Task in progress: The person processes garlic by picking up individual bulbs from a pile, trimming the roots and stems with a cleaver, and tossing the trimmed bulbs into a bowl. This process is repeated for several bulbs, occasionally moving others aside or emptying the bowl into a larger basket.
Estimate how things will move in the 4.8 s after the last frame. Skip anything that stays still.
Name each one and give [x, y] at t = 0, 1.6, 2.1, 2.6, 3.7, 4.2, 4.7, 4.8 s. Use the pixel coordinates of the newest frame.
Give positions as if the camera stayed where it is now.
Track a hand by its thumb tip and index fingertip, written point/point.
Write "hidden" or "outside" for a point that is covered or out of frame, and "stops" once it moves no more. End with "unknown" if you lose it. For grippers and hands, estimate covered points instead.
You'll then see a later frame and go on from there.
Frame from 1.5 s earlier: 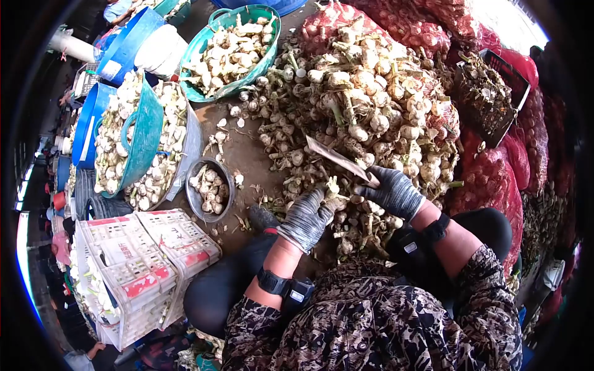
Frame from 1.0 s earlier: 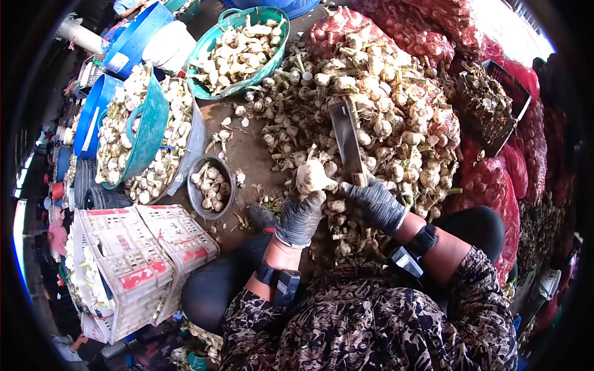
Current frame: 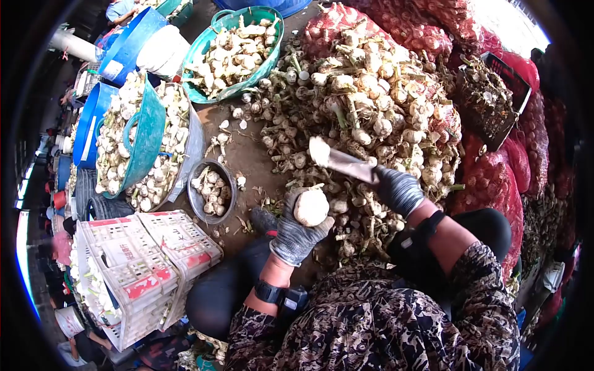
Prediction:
steel cleaver: [345, 164] [320, 201] [335, 225] [338, 233] [318, 226] [318, 233] [333, 220] [357, 163]
garlic bulb: hidden [325, 176] [343, 198] [344, 206] [298, 190] [326, 202] [329, 211] [337, 238]
left hand: [331, 215]/[318, 189] [329, 192]/[332, 172] [349, 210]/[351, 189] [341, 206]/[345, 195] [292, 196]/[297, 181] [322, 213]/[326, 194] [344, 236]/[346, 210] [352, 252]/[340, 210]
right hand: [374, 188]/[377, 178] [359, 208]/[361, 196] [376, 219]/[369, 202] [369, 220]/[368, 204] [363, 230]/[362, 218] [363, 230]/[359, 216] [373, 205]/[372, 195] [379, 186]/[380, 178]

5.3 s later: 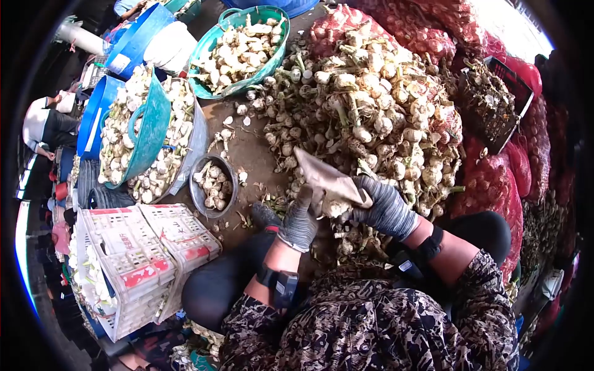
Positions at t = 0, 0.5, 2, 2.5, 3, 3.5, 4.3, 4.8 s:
steel cleaver: [331, 178] [333, 186] [321, 187] [350, 147] [320, 211] [343, 182] [321, 202] [338, 154]
garlic bulb: [333, 205] [317, 195] hidden hidden hidden hidden hidden hidden
garlic bulb: hidden hidden [322, 166] [344, 186] [324, 186] [320, 201] [309, 185] [317, 186]
left hand: [308, 188]/[321, 186] [316, 194]/[312, 185] [330, 185]/[332, 166] [356, 202]/[346, 173] [338, 207]/[334, 187] [335, 210]/[325, 186] [304, 188]/[315, 185] [330, 198]/[317, 175]
right hand: [345, 218]/[346, 185] [363, 200]/[367, 192] [360, 199]/[361, 187] [356, 190]/[363, 178] [364, 218]/[368, 205] [376, 199]/[380, 189] [355, 216]/[355, 204] [346, 190]/[352, 180]

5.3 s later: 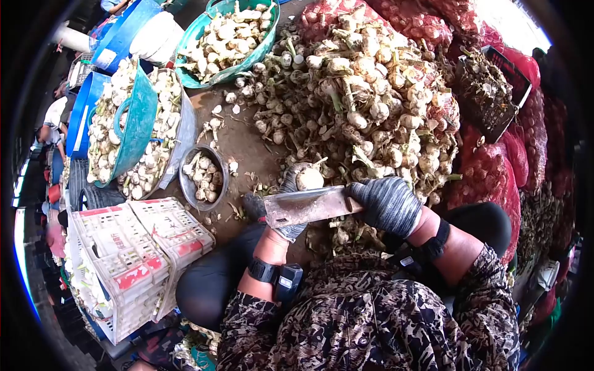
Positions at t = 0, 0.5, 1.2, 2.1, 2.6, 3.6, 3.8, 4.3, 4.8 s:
steel cleaver: [312, 206] [328, 204] [342, 135] [322, 147] [368, 106] [318, 210] [324, 208] [328, 151] [343, 137]
garlic bulb: hidden hidden hidden [310, 153] [336, 184] [322, 181] [323, 184] [260, 153] hidden
left hand: [315, 193]/[323, 171] [328, 212]/[329, 187] [258, 112]/[258, 106] [316, 153]/[314, 143] [358, 198]/[333, 146] [304, 175]/[321, 170] [326, 191]/[327, 180] [240, 125]/[251, 128] [287, 117]/[277, 111]
right hand: [356, 210]/[356, 196] [365, 204]/[361, 190] [354, 161]/[361, 155] [347, 170]/[352, 160] [357, 150]/[360, 156] [363, 213]/[360, 198] [366, 205]/[360, 193] [354, 175]/[359, 165] [354, 162]/[362, 158]

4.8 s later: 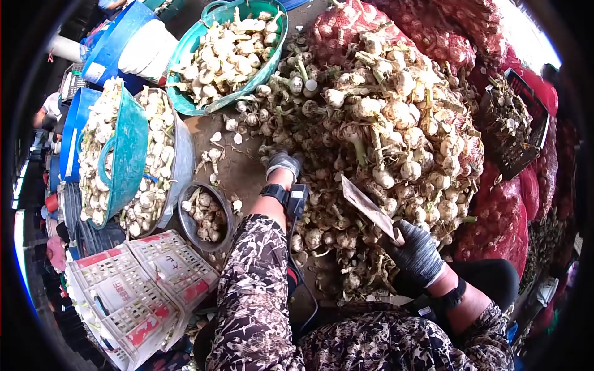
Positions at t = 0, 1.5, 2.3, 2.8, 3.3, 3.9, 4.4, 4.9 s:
steel cleaver: [370, 209] [377, 221] [371, 230] [335, 262] [349, 222] [358, 210] [336, 246] [385, 216]
garlic bulb: hidden [341, 286] [345, 286] [295, 245] [190, 145] hidden hidden hidden
garlic bulb: hidden hidden hidden hidden hidden [292, 181] [339, 219] [346, 292]
left hand: [298, 157]/[285, 148] [361, 291]/[352, 272] [354, 296]/[352, 279] [303, 248]/[307, 231] [189, 151]/[205, 146] [298, 183]/[288, 173] [350, 240]/[348, 222] [362, 296]/[356, 274]
right hand: [382, 241]/[390, 233] [400, 246]/[403, 232] [396, 251]/[399, 238] [365, 281]/[368, 265] [369, 250]/[372, 247] [371, 245]/[374, 228] [376, 262]/[381, 249] [404, 246]/[409, 235]

